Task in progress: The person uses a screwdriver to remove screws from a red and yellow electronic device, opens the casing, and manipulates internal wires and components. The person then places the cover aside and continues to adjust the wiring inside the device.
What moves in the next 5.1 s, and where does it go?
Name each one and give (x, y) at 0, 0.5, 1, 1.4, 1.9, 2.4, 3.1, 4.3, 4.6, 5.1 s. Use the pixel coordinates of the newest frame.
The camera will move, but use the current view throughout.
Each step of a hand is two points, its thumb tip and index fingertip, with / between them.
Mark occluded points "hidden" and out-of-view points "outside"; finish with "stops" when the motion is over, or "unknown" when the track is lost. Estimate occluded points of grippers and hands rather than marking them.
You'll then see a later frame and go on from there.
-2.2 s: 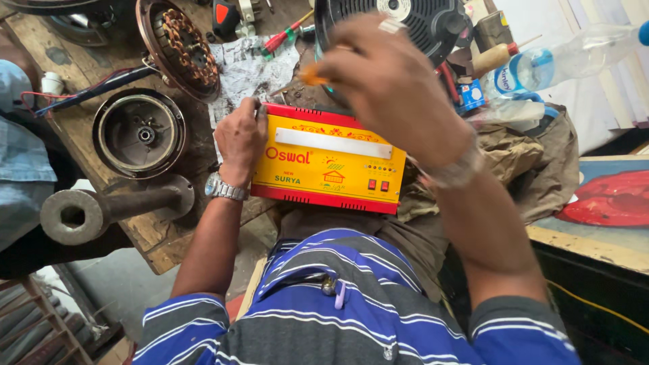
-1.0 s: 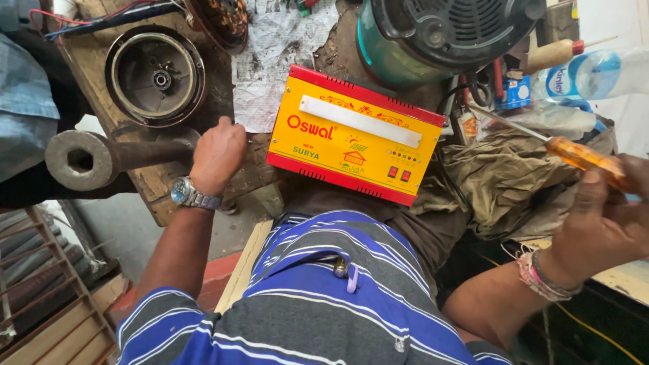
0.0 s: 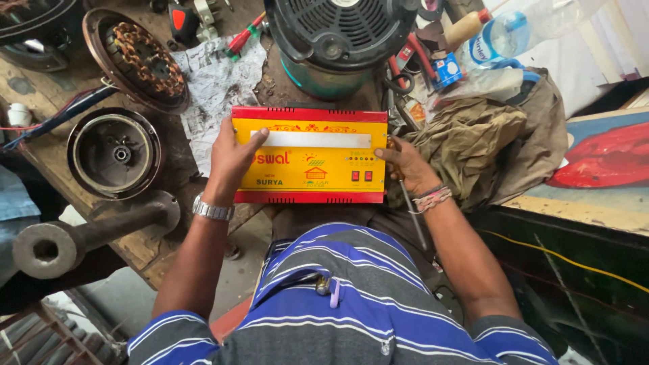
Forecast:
orange-handled screwdriver: (402, 182) (403, 175) (403, 163) (408, 157) (413, 155) (432, 154) (454, 2) (398, 201) (380, 199) (328, 182)
red and yellow electronic device: (309, 156) (308, 149) (307, 163) (310, 167) (314, 158) (318, 150) (303, 143) (300, 164) (287, 142) (258, 107)
red cover with black handle: (309, 114) (308, 124) (306, 146) (313, 149) (362, 159) (350, 54) outside (376, 29) stops
left hand: (262, 131)/(248, 120) (255, 152)/(212, 117) (234, 178)/(241, 107) (242, 186)/(268, 106) (341, 186)/(394, 115) (474, 105)/(466, 58) unknown
right hand: (377, 152)/(373, 143) (376, 177)/(392, 125) (376, 182)/(397, 120) (382, 187)/(403, 115) (384, 180)/(405, 121) (399, 175)/(421, 125) (425, 39)/outside (370, 217)/(386, 164) (352, 214)/(374, 165) (303, 192)/(342, 146)

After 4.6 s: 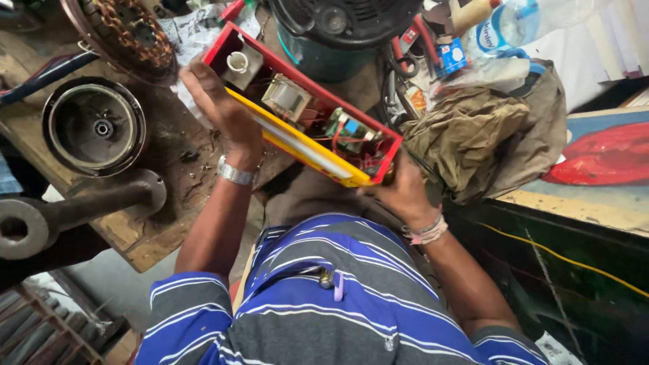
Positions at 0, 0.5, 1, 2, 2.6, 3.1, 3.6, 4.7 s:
orange-handled screwdriver: (388, 176) (336, 156) (377, 137) (394, 79) (338, 109) hidden hidden hidden
red and yellow electronic device: (299, 107) (269, 67) (265, 57) (265, 57) (265, 57) (282, 21) (291, 19) (289, 39)
black and teal mixer base: (340, 25) (340, 25) (340, 25) outside outside stops
left hand: (198, 74)/(206, 66) outside (312, 56)/outside (314, 20)/outside (288, 144)/(271, 108) (332, 99)/(306, 62) (329, 100)/(312, 61) (370, 101)/(354, 98)
right hand: (358, 191)/(385, 141) (309, 165)/(353, 119) (350, 92)/(365, 76) (378, 90)/(388, 62) (354, 133)/(356, 122) (369, 115)/(373, 95) (353, 114)/(357, 106) (386, 62)/(389, 49)

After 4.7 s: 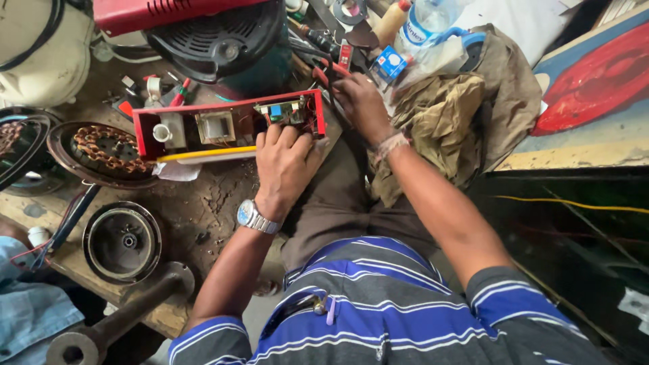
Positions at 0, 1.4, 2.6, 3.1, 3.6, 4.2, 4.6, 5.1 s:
orange-handled screwdriver: hidden (386, 96) (365, 198) (362, 196) (355, 203) stops
left hand: (327, 141)/(312, 144) (322, 120)/(310, 114) (324, 126)/(315, 115) (323, 123)/(315, 116) (324, 146)/(314, 125) (332, 127)/(338, 127) (331, 123)/(337, 124) (332, 122)/(337, 124)
right hand: (339, 95)/(337, 84) (422, 111)/(425, 110) (373, 199)/(355, 188) (371, 195)/(351, 190) (360, 198)/(346, 194) (374, 214)/(358, 212) (376, 218)/(358, 216) (374, 225)/(358, 223)

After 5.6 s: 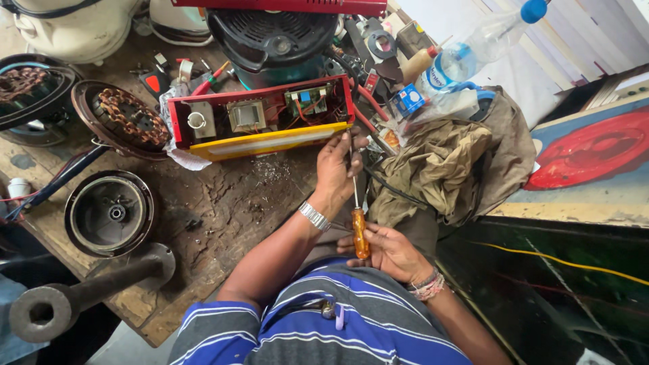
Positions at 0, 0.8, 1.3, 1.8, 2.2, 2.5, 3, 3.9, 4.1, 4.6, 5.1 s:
orange-handled screwdriver: (358, 211) (357, 211) (368, 211) (401, 212) (393, 214) (368, 216) (359, 212) (351, 208) (345, 210) (350, 207) (359, 208)
left hand: (345, 134)/(354, 132) (344, 132)/(352, 132) (344, 129)/(354, 129) (229, 193)/(238, 191) (221, 191)/(233, 192) (330, 165)/(334, 161) (339, 154)/(343, 147) (338, 147)/(342, 145) (337, 144)/(342, 145) (339, 144)/(345, 144) (347, 159)/(343, 144)
right hand: (368, 234)/(353, 228) (369, 234)/(354, 226) (380, 232)/(366, 227) (391, 234)/(387, 221) (392, 235)/(385, 226) (370, 227)/(363, 227) (362, 221)/(353, 218) (345, 229)/(342, 219) (352, 233)/(342, 226) (360, 229)/(347, 226) (368, 205)/(347, 207)

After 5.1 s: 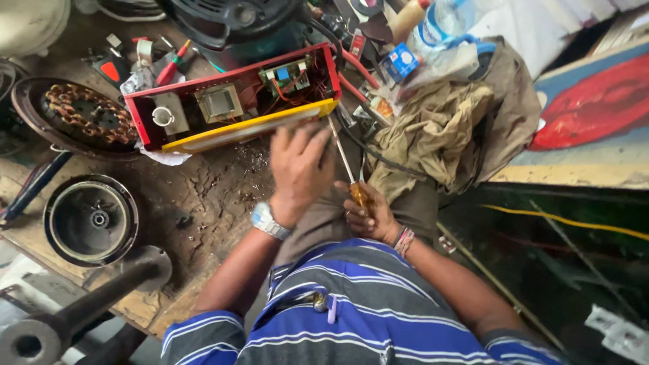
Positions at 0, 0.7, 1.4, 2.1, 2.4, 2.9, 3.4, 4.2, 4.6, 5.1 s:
orange-handled screwdriver: (354, 185) (351, 179) (352, 181) (355, 182) (359, 181) (367, 179) (401, 181) (346, 204) (244, 236) (226, 242)
left hand: (333, 137)/(326, 121) (324, 122)/(305, 53) (342, 136)/(341, 138) (332, 127)/(333, 121) (336, 125)/(334, 120) (331, 115)/(333, 112) (285, 155)/(292, 152) (261, 183)/(273, 176) (180, 179)/(175, 165) (178, 176)/(167, 165)
right hand: (363, 180)/(341, 185) (350, 184)/(350, 172) (346, 189)/(347, 179) (371, 188)/(355, 190) (361, 192)/(357, 185) (372, 189)/(365, 183) (402, 193)/(397, 184) (351, 217)/(345, 204) (250, 259)/(244, 247) (233, 262)/(223, 252)

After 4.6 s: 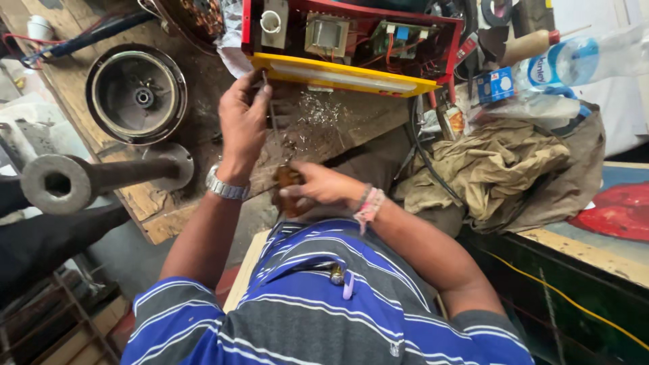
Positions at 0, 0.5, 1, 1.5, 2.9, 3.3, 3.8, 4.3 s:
orange-handled screwdriver: (285, 168) (266, 165) (266, 164) (259, 161) (249, 140) (253, 162) (242, 170) (248, 160)
left hand: (269, 81)/(269, 66) (265, 78)/(259, 62) (262, 78)/(258, 60) (260, 68)/(256, 58) (254, 130)/(246, 123) (251, 189)/(257, 190) (242, 169)/(251, 163) (234, 172)/(259, 171)
right hand: (283, 191)/(278, 178) (266, 186)/(258, 173) (268, 185)/(256, 174) (258, 181)/(245, 175) (254, 195)/(246, 186) (272, 139)/(280, 130) (224, 42)/(234, 35) (223, 40)/(231, 29)

